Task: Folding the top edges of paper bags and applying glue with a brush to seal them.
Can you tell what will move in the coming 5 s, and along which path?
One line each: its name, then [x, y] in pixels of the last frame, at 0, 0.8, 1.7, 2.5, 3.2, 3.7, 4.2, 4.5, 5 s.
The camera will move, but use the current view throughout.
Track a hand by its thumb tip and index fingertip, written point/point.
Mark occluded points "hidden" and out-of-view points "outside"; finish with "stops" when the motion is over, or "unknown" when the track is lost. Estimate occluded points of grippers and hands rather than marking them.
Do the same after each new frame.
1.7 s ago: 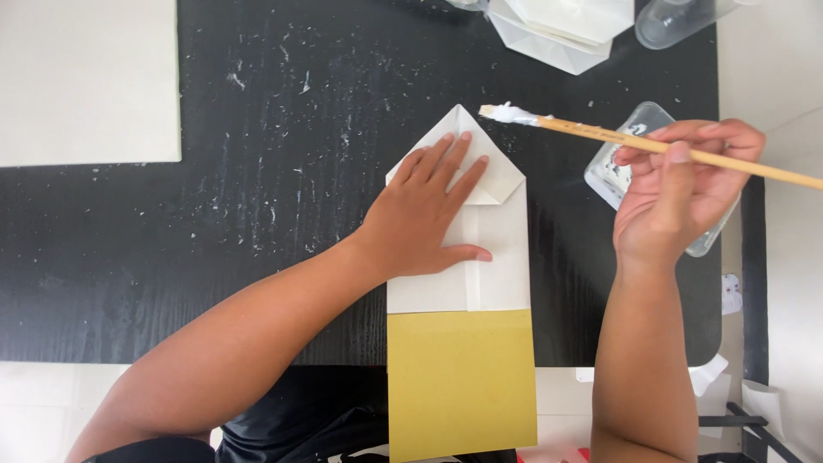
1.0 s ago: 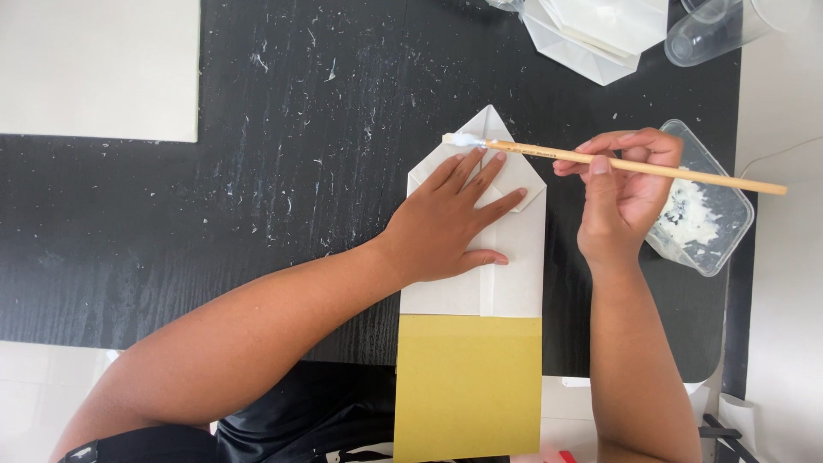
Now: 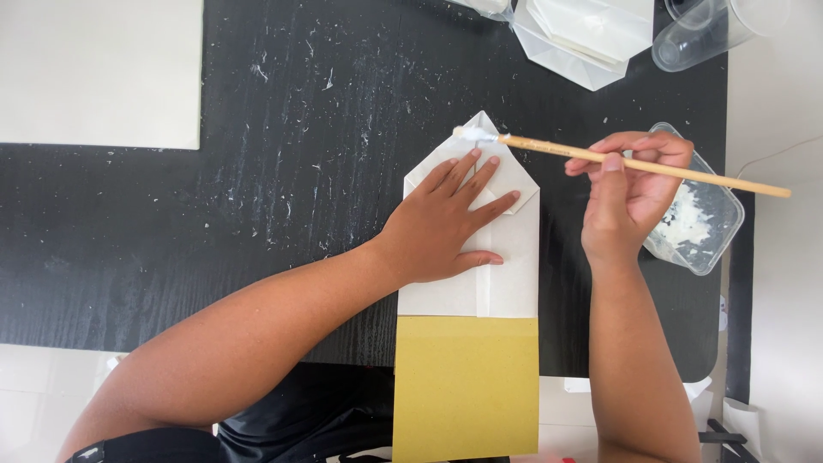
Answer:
wooden glue brush: [622, 162] [619, 169] [627, 170] [625, 179] [608, 176] [621, 165] [627, 167] [626, 171] [653, 177]
left hand: [502, 262]/[516, 196] [500, 261]/[516, 195] [500, 262]/[515, 195] [501, 262]/[516, 196] [503, 256]/[497, 171] stops
right hand: [609, 150]/[635, 150] [597, 159]/[626, 157] [596, 153]/[623, 156] [596, 162]/[623, 164] [582, 166]/[610, 162] [598, 150]/[625, 154] [597, 146]/[622, 151] [595, 152]/[622, 153] [626, 155]/[652, 160]

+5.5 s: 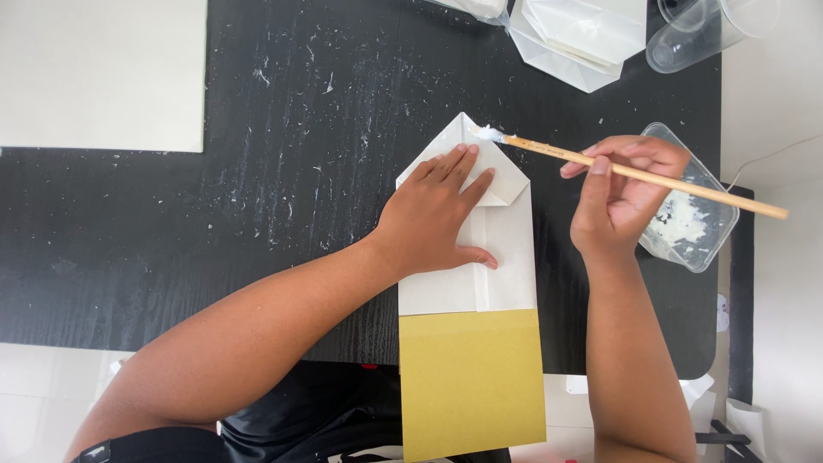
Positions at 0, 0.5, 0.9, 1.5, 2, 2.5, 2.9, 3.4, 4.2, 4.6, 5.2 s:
wooden glue brush: [633, 174] [666, 180] [668, 180] [677, 178] [822, 222] [789, 211] [759, 190] [738, 198] stops
white paper bag: [464, 228] [464, 228] [464, 228] [464, 228] [464, 228] [464, 228] [464, 228] [464, 228] [447, 214] stops
left hand: [497, 267]/[490, 172] [497, 267]/[490, 171] [497, 267]/[490, 171] [497, 266]/[491, 171] [493, 255]/[507, 170] [494, 227]/[502, 199] [477, 212]/[484, 197] [469, 206]/[480, 194] [437, 174]/[416, 107] [442, 178]/[439, 113] [443, 182]/[446, 91]
right hand: [598, 154]/[627, 156] [635, 156]/[661, 160] [652, 158]/[672, 162] [652, 156]/[681, 157] outside [783, 198]/[751, 217] [755, 178]/[732, 194] outside [459, 184]/[485, 125] [457, 186]/[481, 113] [470, 152]/[484, 100]

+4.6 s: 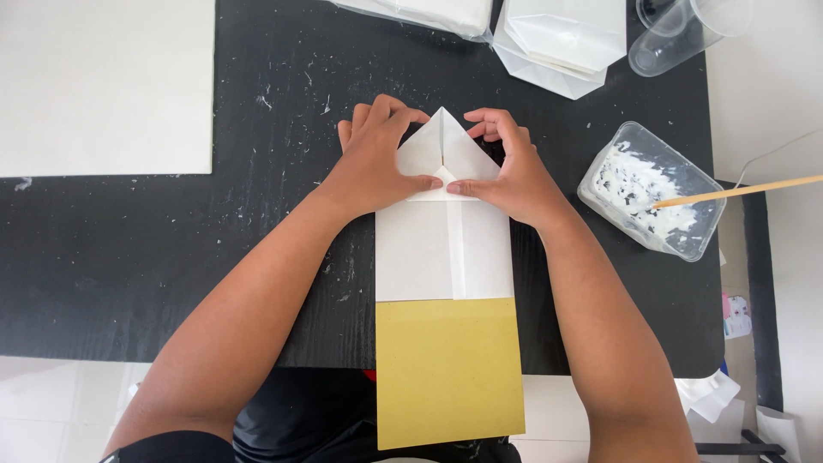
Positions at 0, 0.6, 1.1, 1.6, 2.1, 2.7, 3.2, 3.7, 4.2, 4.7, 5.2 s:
left hand: [434, 186]/[428, 125] [435, 189]/[433, 104] [444, 200]/[447, 134] [444, 213]/[439, 108] [442, 213]/[436, 105] [444, 212]/[441, 161] [442, 206]/[436, 181] [437, 204]/[425, 174] [434, 205]/[414, 155] [434, 207]/[431, 180] [434, 210]/[434, 183]
right hand: [449, 193]/[468, 123] [460, 160]/[470, 110] [465, 156]/[458, 132] [458, 149]/[455, 111] [475, 153]/[464, 114] [479, 170]/[458, 160] [478, 182]/[453, 182] [479, 188]/[453, 183] [484, 167]/[467, 158] [478, 177]/[458, 177] [480, 176]/[460, 179]

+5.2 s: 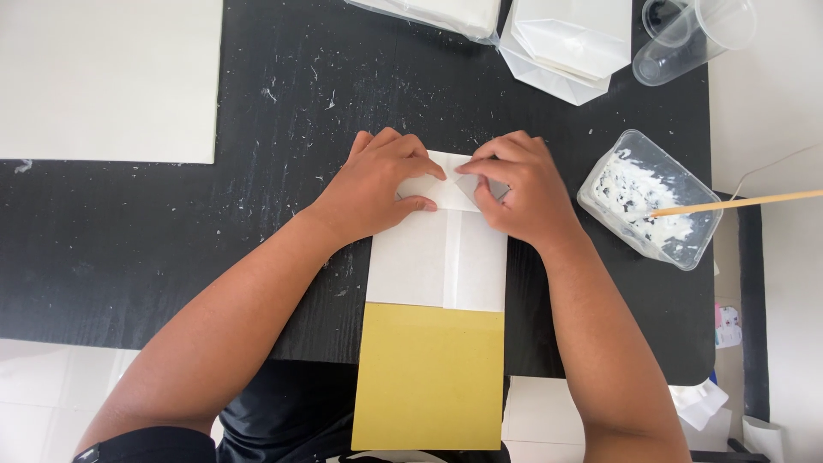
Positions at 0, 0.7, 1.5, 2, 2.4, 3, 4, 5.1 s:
white paper bag: [438, 233] [437, 233] [438, 231] [438, 233] [438, 231] [441, 234] [448, 238] [474, 199]
yellow and brown cardboard template: [433, 323] [434, 323] [434, 323] [434, 323] [434, 323] [434, 323] [434, 323] [408, 290]
left hand: [435, 210]/[437, 183] [433, 207]/[432, 178] [425, 209]/[422, 190] [431, 210]/[434, 181] [421, 208]/[419, 192] [433, 210]/[435, 185] [435, 218]/[436, 180] [390, 115]/[417, 98]
right hand: [482, 178]/[462, 180] [477, 193]/[454, 193] [499, 182]/[471, 181] [485, 187]/[454, 183] [485, 192]/[455, 195] [487, 189]/[465, 192] [500, 188]/[485, 183] [566, 131]/[577, 119]

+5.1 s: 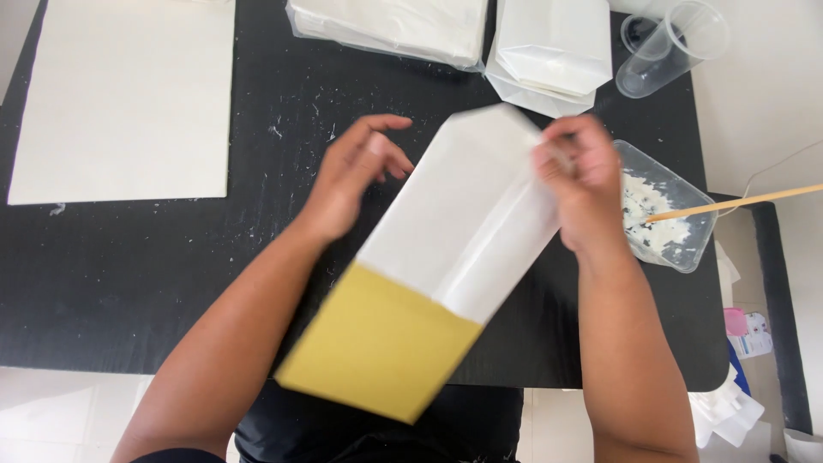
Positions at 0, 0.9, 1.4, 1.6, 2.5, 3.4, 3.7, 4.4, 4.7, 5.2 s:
white paper bag: [465, 212] [529, 87] [613, 63] [638, 71] [551, 19] [555, 27] stops
yellow and brown cardboard template: [409, 304] [382, 97] [361, 69] [355, 73] [319, 15] [467, 69] [443, 179] [445, 216] [445, 211] [447, 207]
left hand: [379, 141]/[405, 124] [267, 112]/[263, 66] [220, 99]/[210, 43] [218, 98]/[212, 43] [199, 59]/[211, 40] [380, 228]/[385, 158] [290, 441]/[291, 435] outside/[263, 462] [227, 452]/[251, 432] [273, 418]/[282, 408]
right hand: [548, 144]/[557, 132] [616, 119]/[619, 125] [684, 103]/[694, 121] [727, 113]/[725, 126] [526, 54]/[572, 43] [517, 125]/[515, 93] [498, 176]/[478, 160] [491, 218]/[489, 200] [489, 213]/[489, 197] [489, 214]/[499, 184]

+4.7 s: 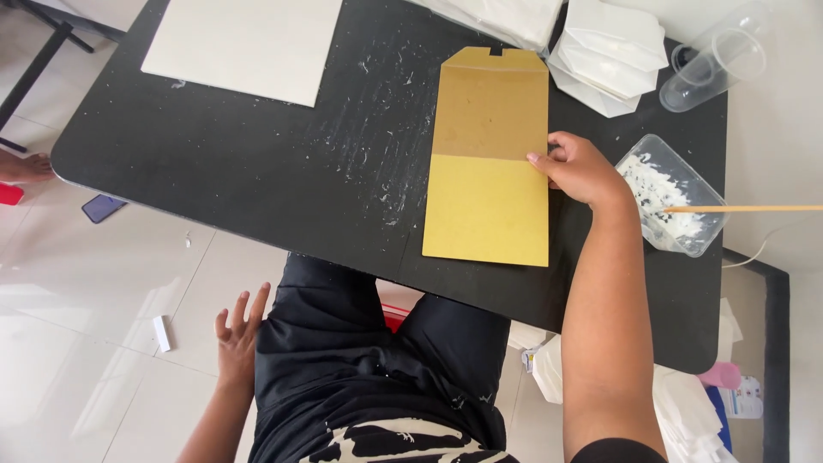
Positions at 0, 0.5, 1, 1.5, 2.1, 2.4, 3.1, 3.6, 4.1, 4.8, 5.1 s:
black phone: hidden hidden hidden hidden hidden hidden hidden [177, 354] [481, 366] [532, 336] hidden
left hand: [250, 329]/[273, 319] [295, 312]/[302, 310] [308, 317]/[317, 294] [281, 315]/[291, 297] [259, 317]/[279, 317] [257, 336]/[273, 314] [244, 366]/[260, 369] [172, 368]/[167, 352] [418, 338]/[417, 304] [349, 298]/[330, 262] [326, 298]/[303, 270]
right hand: [530, 154]/[530, 148] [529, 157]/[541, 141] [531, 166]/[571, 141] [331, 296]/[334, 280] [331, 291]/[334, 270] [326, 288]/[327, 290] [335, 275]/[324, 273] [346, 289]/[355, 259] [491, 379]/[500, 357] [531, 339]/[531, 342] [526, 333]/[524, 340]

